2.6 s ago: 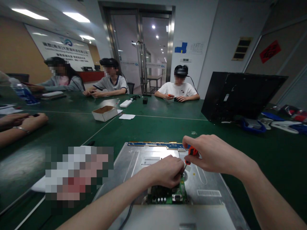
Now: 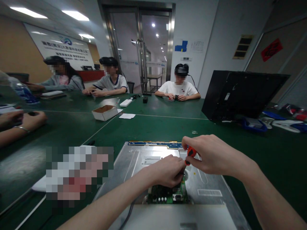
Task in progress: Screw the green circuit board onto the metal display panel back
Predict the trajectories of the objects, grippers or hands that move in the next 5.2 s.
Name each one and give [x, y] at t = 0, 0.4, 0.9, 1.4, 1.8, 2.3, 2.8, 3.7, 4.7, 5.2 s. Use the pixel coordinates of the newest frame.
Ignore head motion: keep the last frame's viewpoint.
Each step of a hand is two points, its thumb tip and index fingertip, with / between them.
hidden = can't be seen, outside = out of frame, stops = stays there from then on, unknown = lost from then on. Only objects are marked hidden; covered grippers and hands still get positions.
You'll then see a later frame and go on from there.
orange and black screwdriver: [189, 158] [189, 158] [189, 157] [202, 146] [218, 173] [226, 179] [210, 164] [211, 168] stops
left hand: [179, 177]/[179, 175] [179, 176]/[180, 175] [178, 176]/[179, 176] [175, 170]/[180, 166] [143, 173]/[148, 167] [154, 162]/[159, 160] [161, 162]/[163, 163] [188, 213]/[189, 204] [185, 214]/[187, 210] [184, 209]/[188, 204]
right hand: [190, 158]/[187, 153] [190, 158]/[187, 153] [190, 157]/[188, 153] [201, 150]/[202, 148] [211, 173]/[213, 179] [215, 152]/[209, 157] [212, 143]/[205, 152] [216, 144]/[208, 153] [221, 145]/[212, 152] [219, 145]/[211, 153]

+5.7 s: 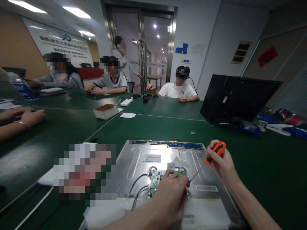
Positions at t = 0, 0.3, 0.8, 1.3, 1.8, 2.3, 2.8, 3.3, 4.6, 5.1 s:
orange and black screwdriver: [210, 159] [211, 159] [201, 175] [201, 176] [199, 176] [198, 176] [197, 178] stops
right hand: [208, 149]/[210, 147] [211, 151]/[210, 152] [197, 172]/[199, 175] [196, 173]/[200, 176] [194, 172]/[196, 173] [197, 178]/[199, 156] [195, 178]/[198, 164] [196, 177]/[199, 162] [198, 179]/[199, 164] [197, 179]/[198, 166]

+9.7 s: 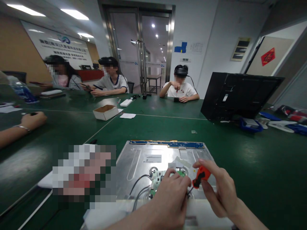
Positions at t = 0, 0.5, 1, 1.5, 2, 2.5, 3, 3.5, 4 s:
right hand: [205, 181]/[199, 163] [205, 182]/[199, 163] [205, 182]/[198, 163] [201, 181]/[198, 165] [201, 181]/[200, 166] [201, 181]/[200, 168] [198, 180]/[197, 166] [198, 182]/[197, 168] [198, 183]/[199, 169]

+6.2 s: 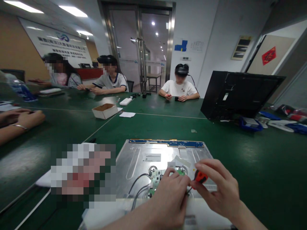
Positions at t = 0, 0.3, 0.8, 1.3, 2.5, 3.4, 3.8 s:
right hand: [197, 179]/[195, 169] [202, 181]/[198, 166] [202, 178]/[200, 167] [198, 180]/[206, 167] [199, 182]/[204, 168] [200, 182]/[204, 169] [199, 181]/[204, 167]

